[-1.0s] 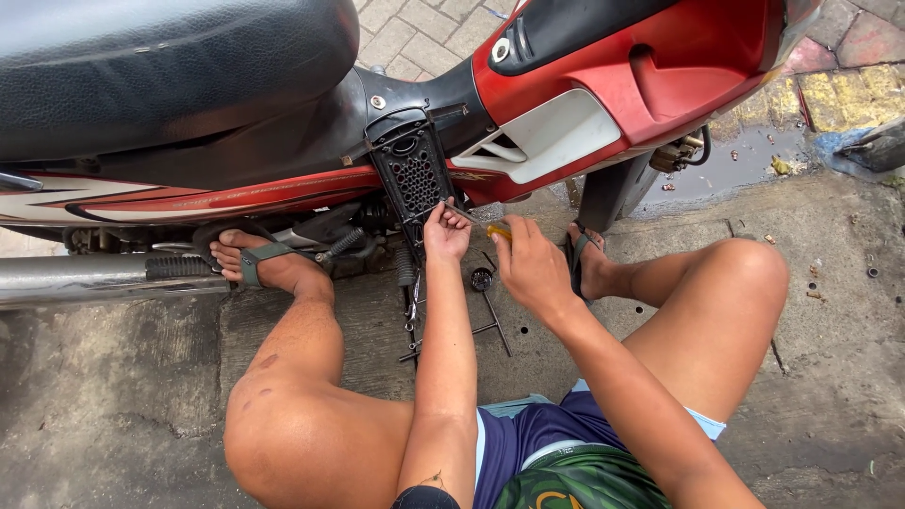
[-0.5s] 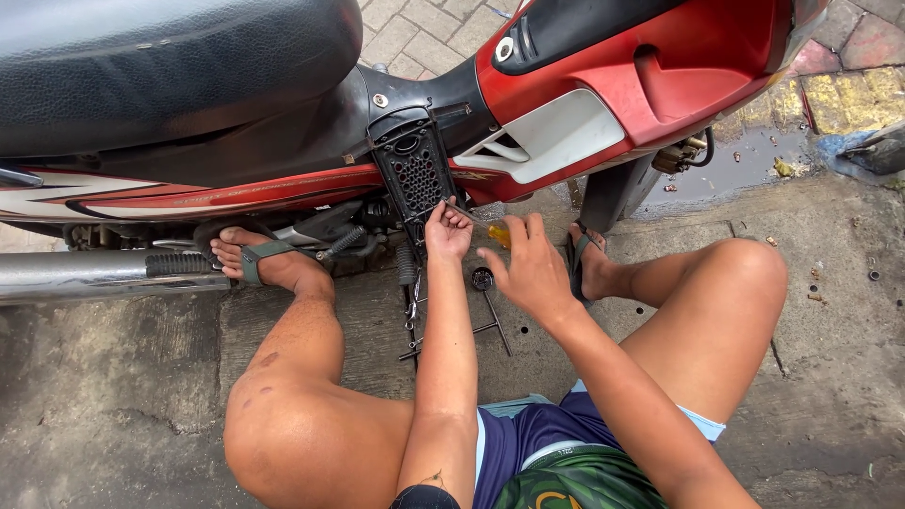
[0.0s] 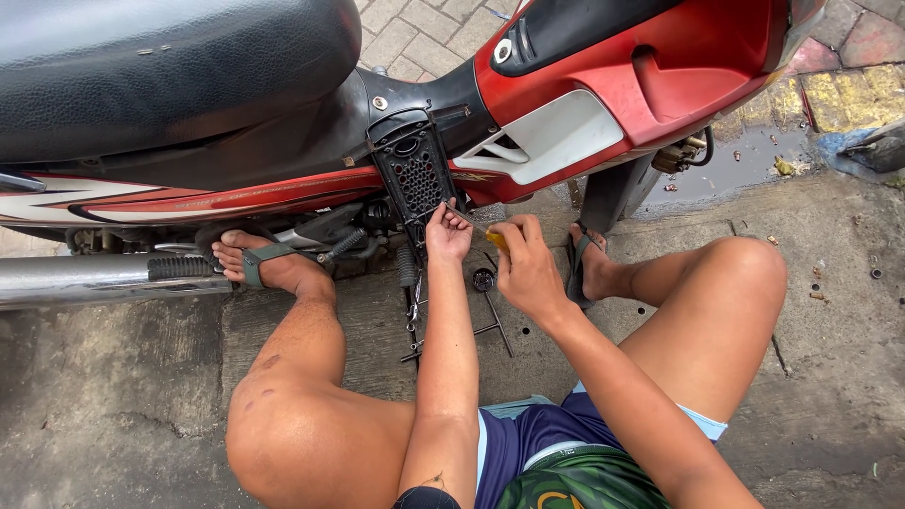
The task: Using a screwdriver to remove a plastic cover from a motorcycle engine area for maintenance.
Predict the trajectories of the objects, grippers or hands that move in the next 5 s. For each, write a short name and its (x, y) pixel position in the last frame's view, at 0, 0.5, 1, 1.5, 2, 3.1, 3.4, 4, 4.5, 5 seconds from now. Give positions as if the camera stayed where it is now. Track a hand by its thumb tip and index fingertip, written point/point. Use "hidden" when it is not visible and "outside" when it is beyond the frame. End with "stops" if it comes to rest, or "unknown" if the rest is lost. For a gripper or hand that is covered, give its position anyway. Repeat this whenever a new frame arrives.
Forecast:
yellow-handled screwdriver: (489, 235) (491, 239) (530, 249) (553, 252) (560, 252) (461, 193) (448, 191) (522, 201) (598, 247) (570, 258)
left hand: (445, 202)/(454, 198) (446, 202)/(455, 198) (446, 203)/(454, 197) (447, 204)/(452, 197) (449, 206)/(455, 201) (447, 207)/(454, 208) (446, 204)/(453, 204) (504, 205)/(508, 214) (520, 230)/(534, 220) (521, 240)/(536, 232)
right hand: (498, 246)/(496, 232) (502, 251)/(503, 241) (545, 261)/(545, 250) (568, 265)/(571, 253) (574, 263)/(577, 251) (458, 202)/(467, 197) (448, 197)/(458, 198) (511, 195)/(511, 198) (579, 221)/(579, 221) (550, 245)/(548, 246)

